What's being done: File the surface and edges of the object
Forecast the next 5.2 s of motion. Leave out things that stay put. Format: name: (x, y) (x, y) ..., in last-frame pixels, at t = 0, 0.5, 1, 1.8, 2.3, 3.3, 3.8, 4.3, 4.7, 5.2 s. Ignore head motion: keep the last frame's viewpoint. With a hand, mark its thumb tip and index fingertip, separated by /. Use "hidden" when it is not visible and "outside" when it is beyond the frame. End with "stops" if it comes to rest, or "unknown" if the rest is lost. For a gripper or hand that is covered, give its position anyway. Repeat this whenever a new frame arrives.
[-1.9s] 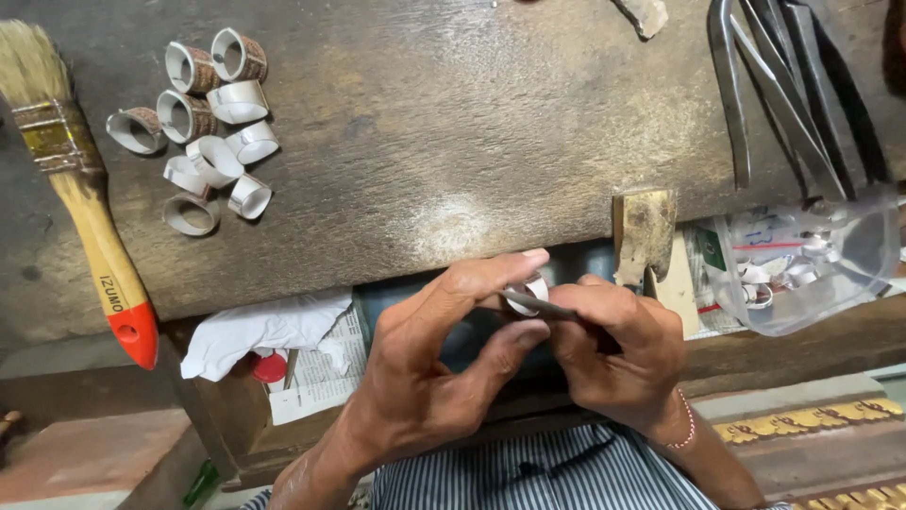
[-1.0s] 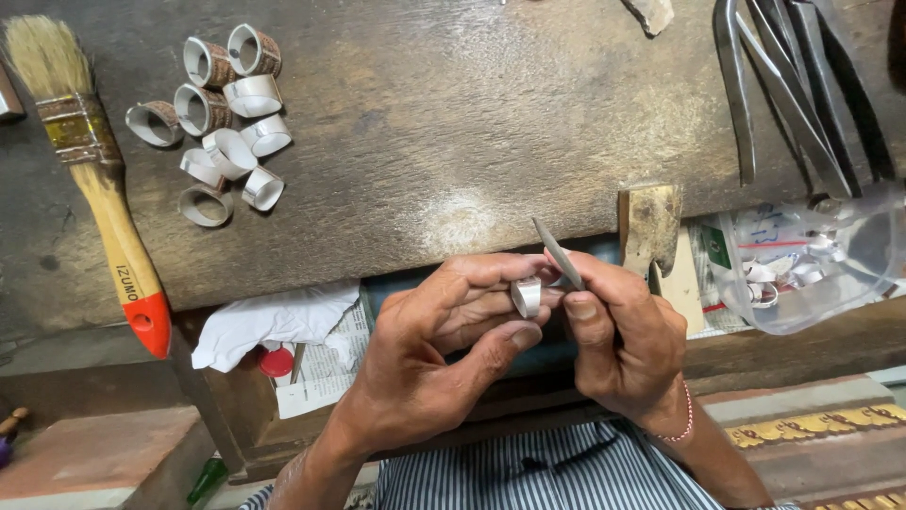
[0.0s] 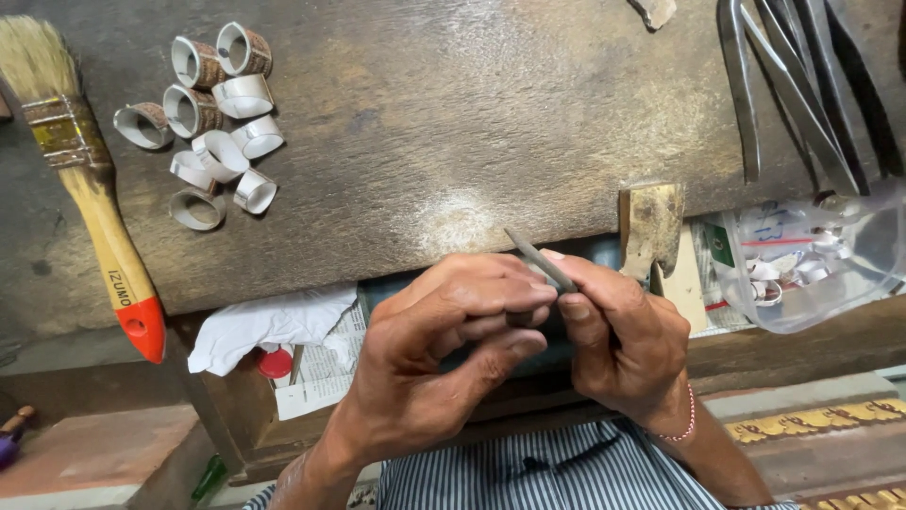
wide silver ring: (529, 316) (498, 302) (502, 305) (511, 302) (524, 293) (523, 296) (524, 295) (525, 300) (528, 308) (529, 311)
small metal hand file with red handle: (542, 262) (537, 257) (531, 259) (493, 307) (512, 295) (520, 259) (508, 258) (505, 263) (530, 286) (532, 290)
left hand: (537, 342)/(540, 300) (488, 301)/(523, 272) (499, 304)/(526, 281) (500, 306)/(495, 344) (511, 314)/(534, 264) (530, 331)/(531, 280) (527, 334)/(518, 276) (534, 329)/(532, 294) (544, 336)/(530, 300) (536, 336)/(515, 304)
right hand: (576, 300)/(566, 267) (573, 294)/(561, 258) (568, 294)/(556, 258) (532, 319)/(527, 278) (545, 316)/(548, 270) (556, 297)/(564, 253) (554, 298)/(559, 258) (551, 298)/(555, 264) (564, 318)/(561, 287) (565, 325)/(561, 292)

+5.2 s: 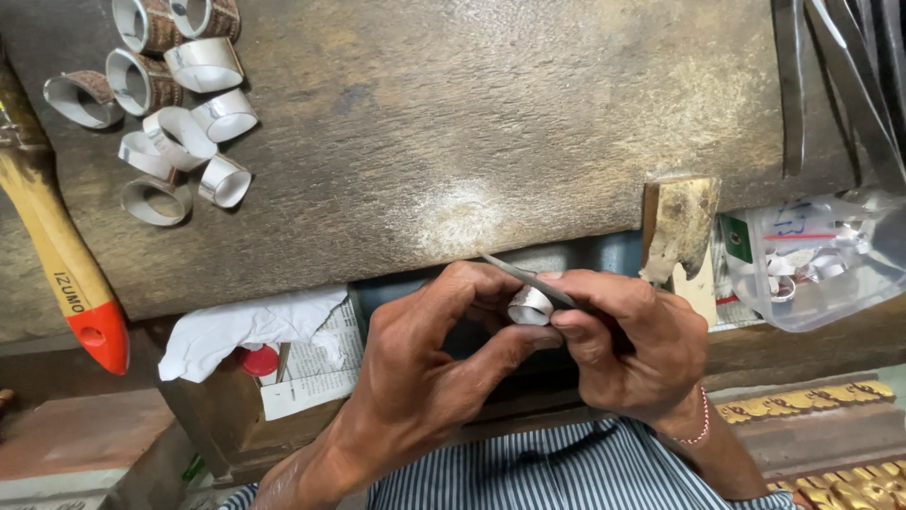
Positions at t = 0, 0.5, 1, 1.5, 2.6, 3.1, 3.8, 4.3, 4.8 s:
wide silver ring: (531, 306) (538, 307) (544, 313) (545, 314) (549, 312) (548, 315) (545, 303) (539, 294) (536, 303)
small metal hand file with red handle: (532, 280) (535, 268) (531, 283) (527, 283) (525, 278) (521, 275) (532, 277) (535, 265) (546, 257)
left hand: (538, 333)/(515, 298) (530, 329)/(534, 294) (545, 346)/(533, 308) (546, 343)/(530, 312) (535, 338)/(538, 303) (540, 348)/(537, 306) (531, 336)/(529, 296) (541, 321)/(522, 283) (546, 332)/(514, 287)
right hand: (568, 319)/(564, 283) (579, 307)/(571, 275) (572, 319)/(562, 287) (574, 316)/(569, 287) (577, 314)/(572, 287) (575, 318)/(568, 282) (587, 322)/(580, 284) (599, 315)/(603, 282) (609, 314)/(604, 282)

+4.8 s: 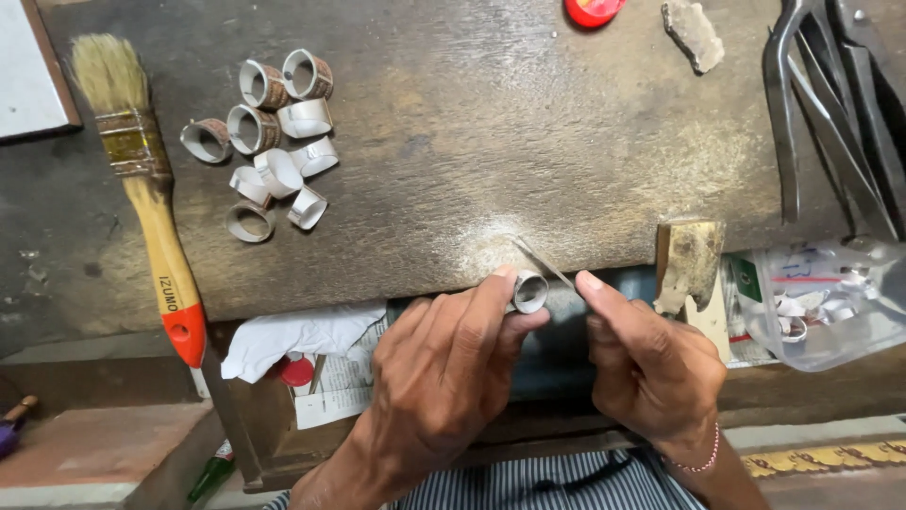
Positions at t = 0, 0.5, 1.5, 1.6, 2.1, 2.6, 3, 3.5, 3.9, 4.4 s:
wide silver ring: (529, 292) (542, 301) (566, 298) (566, 297) (499, 273) (512, 262) (512, 261) (507, 273) stops
small metal hand file with red handle: (545, 264) (564, 291) (587, 295) (579, 291) (554, 266) (544, 267) (554, 270) (519, 280) (533, 286) (532, 282)
left hand: (538, 319)/(511, 276) (532, 332)/(534, 300) (545, 326)/(548, 279) (546, 322)/(547, 276) (488, 277)/(476, 282) (514, 271)/(507, 241) (508, 275)/(506, 236) (506, 272)/(508, 252) (503, 272)/(504, 264) (499, 275)/(499, 265)
right hand: (601, 318)/(597, 287) (609, 328)/(592, 297) (569, 321)/(581, 321) (578, 321)/(605, 303) (599, 321)/(610, 283) (611, 325)/(591, 289) (631, 325)/(597, 295) (616, 334)/(555, 301) (597, 330)/(567, 307) (601, 325)/(566, 304)

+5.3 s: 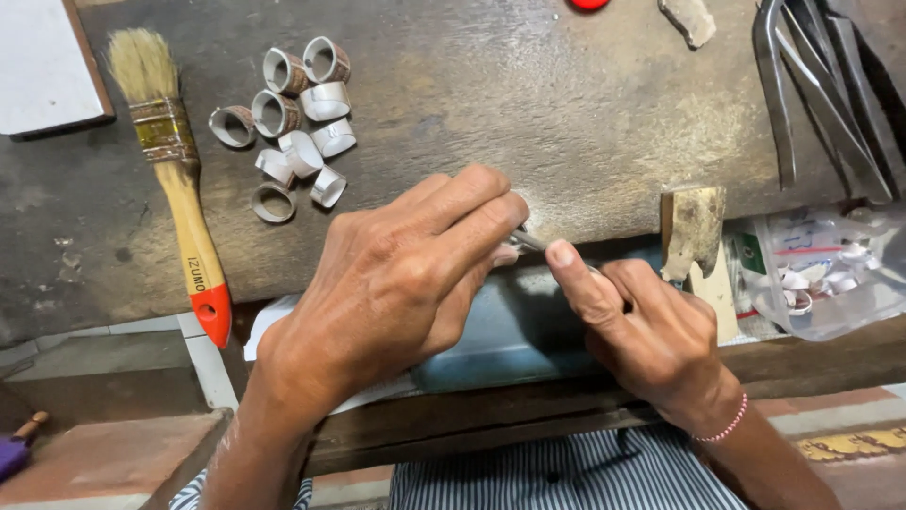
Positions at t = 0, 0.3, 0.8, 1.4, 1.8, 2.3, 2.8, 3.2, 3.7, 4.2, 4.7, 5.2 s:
wide silver ring: (515, 238) (516, 234) (513, 236) (522, 239) (521, 235) (526, 229) (525, 226) (523, 224) (521, 224) (522, 222) (526, 223) (528, 227)
left hand: (500, 235)/(508, 224) (497, 234)/(511, 224) (495, 237)/(513, 221) (502, 236)/(521, 220) (510, 238)/(517, 223) (530, 236)/(517, 219) (528, 230)/(519, 213) (527, 234)/(512, 219) (521, 228)/(510, 223) (526, 226)/(507, 225) (529, 223)/(506, 223) (532, 230)/(505, 231)
right hand: (599, 273)/(559, 253) (606, 283)/(566, 257) (617, 289)/(561, 260) (579, 278)/(557, 250) (603, 297)/(569, 266) (604, 294)/(574, 262) (622, 286)/(573, 249) (610, 268)/(567, 245) (625, 278)/(566, 243) (616, 295)/(570, 248) (618, 295)/(581, 254) (627, 300)/(585, 260)

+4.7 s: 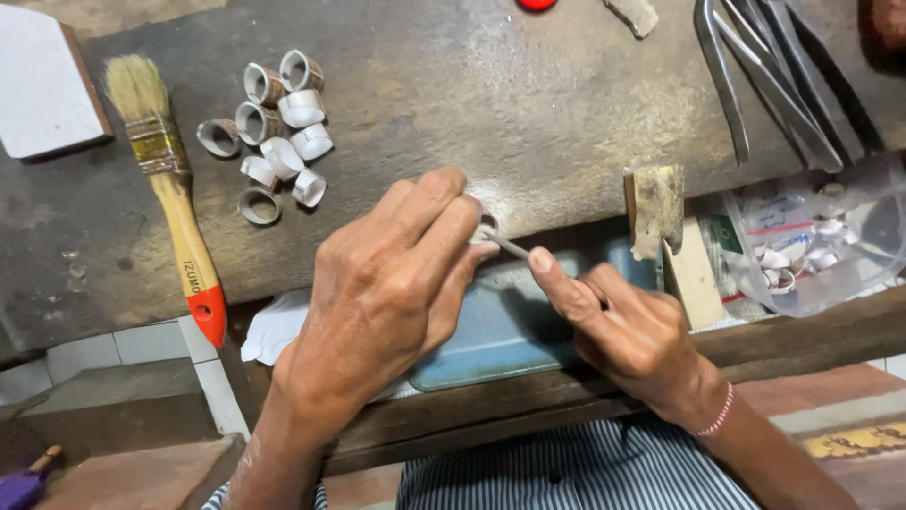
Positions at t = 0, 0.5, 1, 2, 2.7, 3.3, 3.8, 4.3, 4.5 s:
wide silver ring: (484, 229) (486, 234) (484, 231) (488, 226) (489, 230) (493, 230) (546, 266) (587, 285) (579, 280)
small metal hand file with red handle: (510, 246) (517, 254) (512, 247) (510, 237) (509, 246) (511, 242) (598, 264) (581, 300) (568, 296)
left hand: (488, 230)/(466, 231) (491, 237)/(466, 238) (489, 232)/(463, 242) (474, 227)/(465, 236) (478, 226)/(463, 243) (485, 225)/(467, 246) (557, 297)/(534, 246) (580, 316)/(579, 267) (571, 309)/(574, 255)
right hand: (585, 296)/(547, 258) (595, 300)/(552, 264) (593, 284)/(547, 255) (582, 277)/(540, 246) (586, 283)/(540, 255) (593, 277)/(541, 247) (592, 304)/(582, 266) (600, 307)/(580, 286) (593, 301)/(579, 289)

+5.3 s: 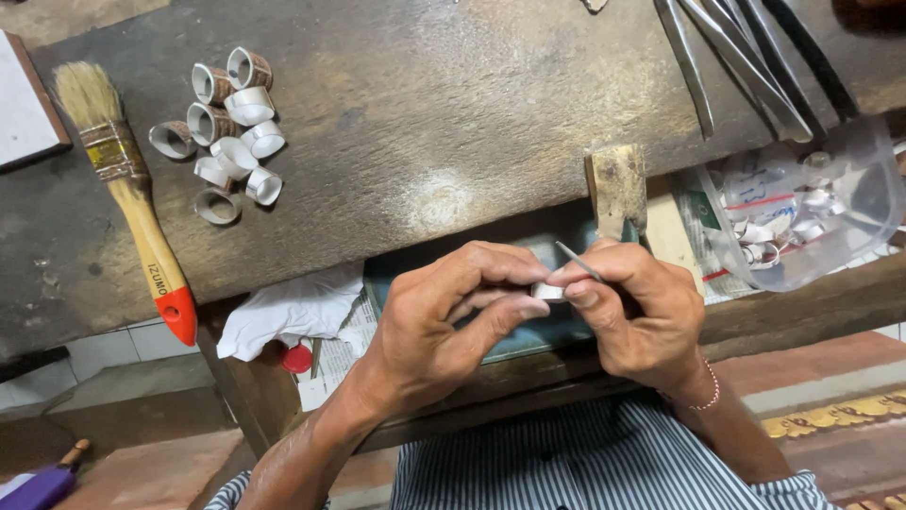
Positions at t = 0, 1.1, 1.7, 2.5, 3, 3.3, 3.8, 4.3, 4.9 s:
wide silver ring: (548, 292) (530, 274) (524, 272) (525, 277) (536, 270) (536, 272) (524, 279) (522, 279) (515, 281)
small metal hand file with red handle: (580, 262) (563, 265) (559, 271) (588, 267) (550, 297) (557, 292) (556, 292) (559, 288) (541, 287)
left hand: (534, 308)/(536, 282) (541, 306)/(523, 253) (525, 289)/(498, 222) (508, 280)/(493, 223) (528, 293)/(515, 231) (527, 303)/(526, 254) (523, 302)/(521, 259) (517, 303)/(520, 257) (522, 308)/(518, 259)
right hand: (576, 284)/(565, 273) (571, 283)/(565, 260) (570, 285)/(563, 265) (585, 285)/(572, 266) (554, 304)/(562, 287) (560, 299)/(565, 285) (558, 302)/(562, 282) stops

